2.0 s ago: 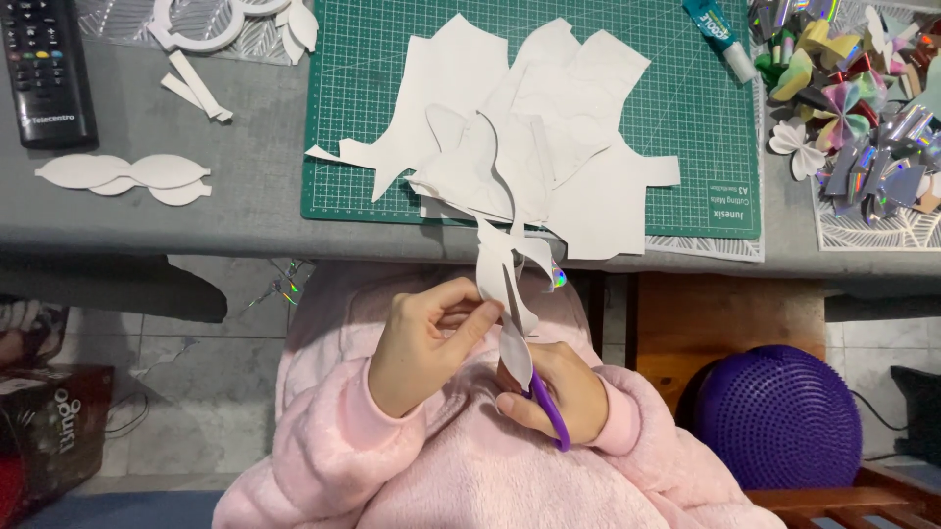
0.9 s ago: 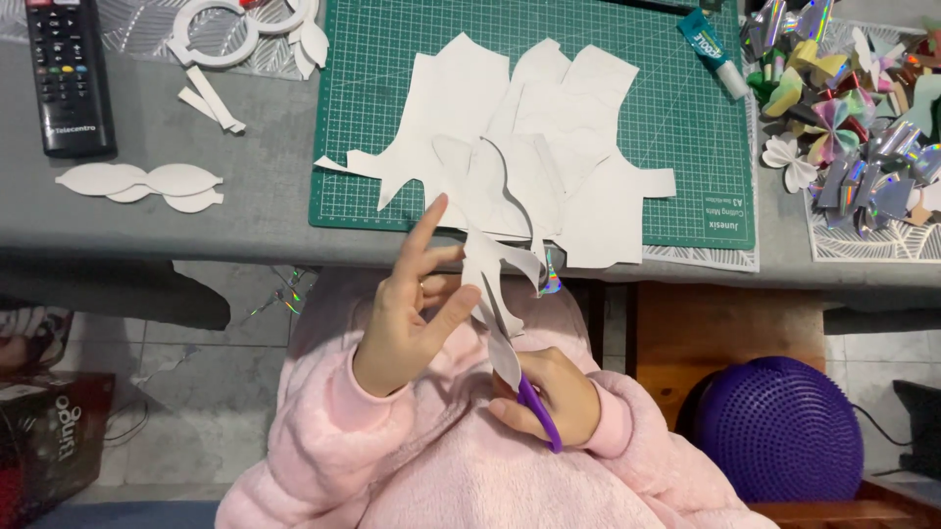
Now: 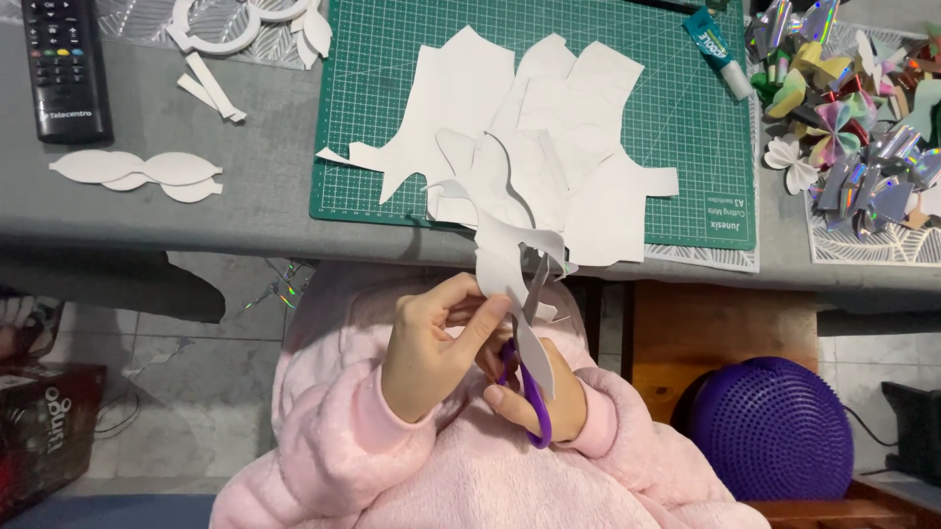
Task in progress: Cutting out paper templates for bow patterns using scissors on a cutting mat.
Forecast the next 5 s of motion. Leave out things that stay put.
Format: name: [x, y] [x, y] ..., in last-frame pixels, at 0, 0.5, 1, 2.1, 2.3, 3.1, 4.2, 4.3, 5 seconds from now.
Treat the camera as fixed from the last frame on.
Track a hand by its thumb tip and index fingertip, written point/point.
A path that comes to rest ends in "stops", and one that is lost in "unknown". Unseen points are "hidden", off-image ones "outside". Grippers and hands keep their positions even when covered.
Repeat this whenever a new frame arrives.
white bow-shaped cutout: [513, 309] [514, 310] [515, 310] [513, 316] [514, 319] [512, 334] [495, 351] stops
left hand: [502, 302]/[504, 302] [506, 302]/[506, 302] [502, 303]/[502, 306] [504, 298]/[502, 303] [506, 302]/[506, 307] [508, 314]/[508, 321] [498, 311]/[498, 315] stops
right hand: [488, 395]/[494, 374] [491, 395]/[489, 367] [495, 394]/[503, 383] [498, 392]/[504, 382] [498, 397]/[494, 377] [502, 398]/[506, 390] [505, 404]/[500, 391] [503, 402]/[511, 388] [508, 405]/[525, 393]

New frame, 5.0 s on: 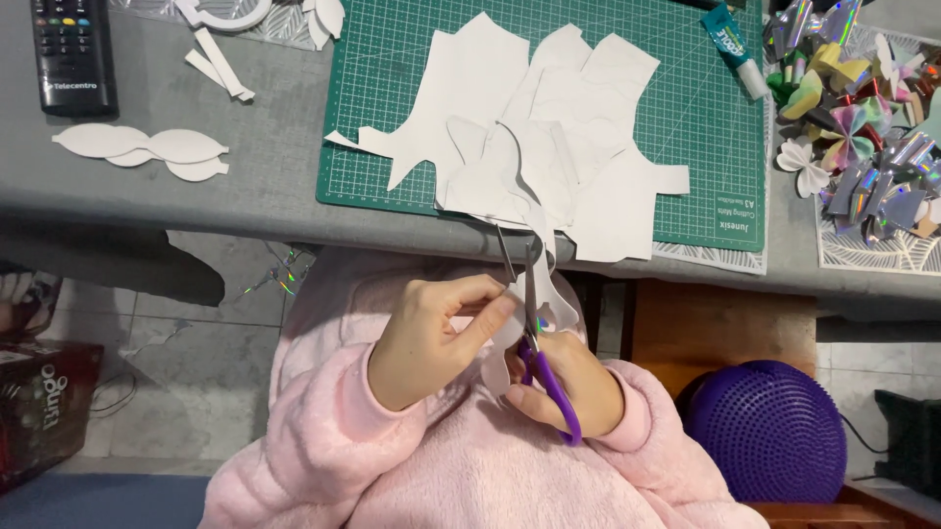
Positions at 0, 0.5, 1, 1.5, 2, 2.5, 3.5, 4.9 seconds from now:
white bow-shaped cutout: [500, 342] [496, 349] [497, 355] [499, 355] [520, 353] [520, 354] [474, 320] [472, 332]
left hand: [509, 301]/[509, 304] [507, 307]/[507, 309] [511, 317]/[510, 318] [509, 320]/[505, 323] [515, 310]/[513, 312] [516, 309]/[515, 313] [497, 305]/[491, 305] [493, 318]/[490, 314]
right hand: [513, 396]/[530, 385] [520, 397]/[538, 388] [522, 403]/[539, 388] [526, 399]/[537, 385] [521, 413]/[509, 382] [518, 404]/[507, 384] [526, 408]/[535, 377] [527, 422]/[543, 379]

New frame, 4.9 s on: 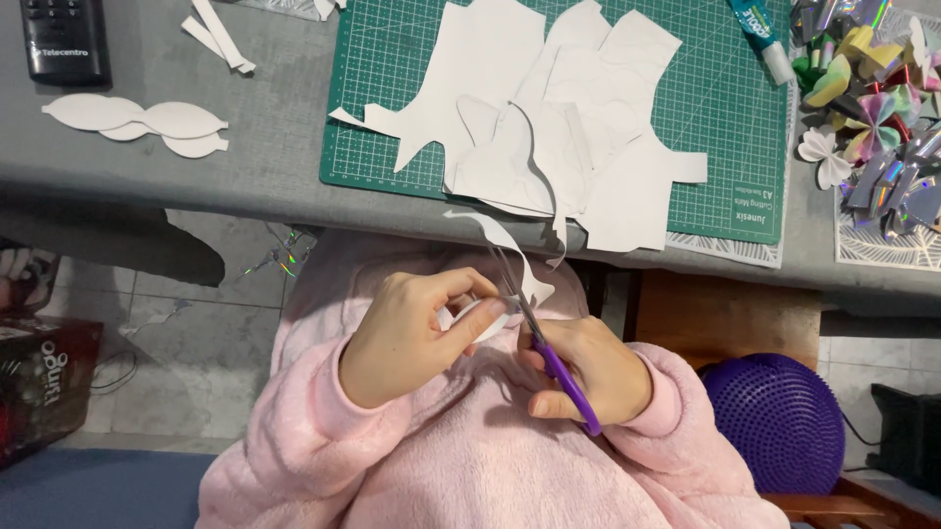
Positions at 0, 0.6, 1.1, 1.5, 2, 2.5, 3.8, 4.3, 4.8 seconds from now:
purple-handled scissors: [541, 342] [540, 342] [543, 342] [586, 346] [599, 335] [627, 317] [632, 247] [608, 277] [562, 315]
white bow-shaped cutout: [478, 322] [478, 322] [480, 321] [411, 256] [94, 88] [129, 106] stops
white sheet piece with traced outline: [503, 166] [503, 166] [503, 166] [503, 166] [503, 166] [503, 166] [583, 220] [545, 178] [518, 183]
left hand: [499, 308]/[496, 304] [500, 308]/[495, 306] [498, 311]/[492, 311] [414, 257]/[417, 242] [26, 72]/[8, 76] [238, 146]/[222, 153] [575, 199]/[572, 147] [533, 242]/[527, 259] [516, 247]/[512, 246]
right hand: [532, 415]/[548, 370] [531, 413]/[545, 373] [529, 401]/[551, 371] [582, 420]/[577, 383] [597, 393]/[581, 369] [611, 370]/[595, 352] [577, 267]/[582, 265] [564, 301]/[565, 290] [546, 353]/[541, 331]

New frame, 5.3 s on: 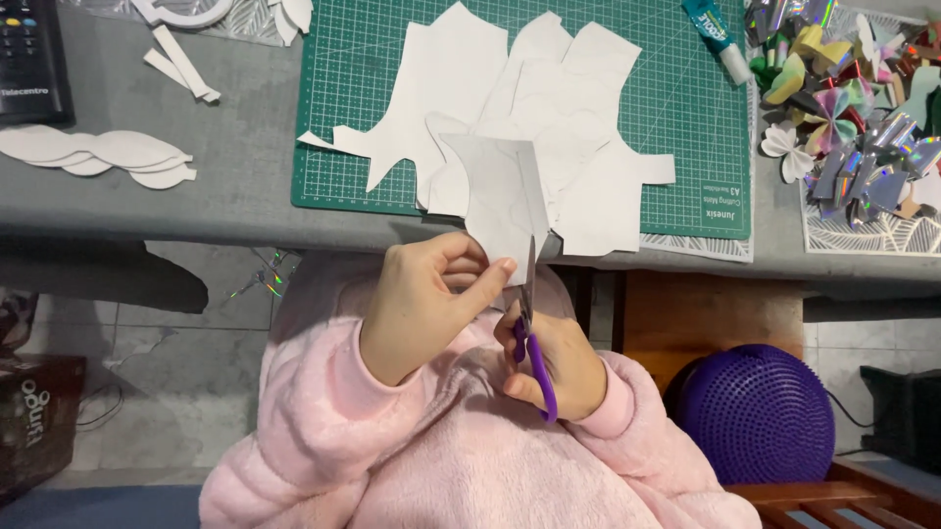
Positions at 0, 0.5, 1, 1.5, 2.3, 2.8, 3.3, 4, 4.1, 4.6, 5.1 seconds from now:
white sheet piece with traced outline: [504, 198] [508, 196] [509, 196] [510, 206] [499, 219] [488, 230] [484, 237] stops
left hand: [508, 264]/[492, 273] [512, 267]/[501, 271] [510, 271]/[502, 272] [513, 270]/[503, 266] [523, 275]/[513, 290] [527, 274]/[522, 278] [529, 274]/[524, 283] [525, 284]/[518, 292] [526, 285]/[521, 303] [519, 295]/[513, 302] [510, 295]/[499, 308]
right hand: [506, 387]/[513, 346] [504, 385]/[517, 350] [502, 387]/[521, 356] [501, 386]/[522, 357] [518, 385]/[507, 353] [515, 378]/[504, 355] [519, 378]/[487, 328] [522, 382]/[507, 353] [527, 381]/[513, 356] [520, 391]/[524, 365] [525, 395]/[540, 369]

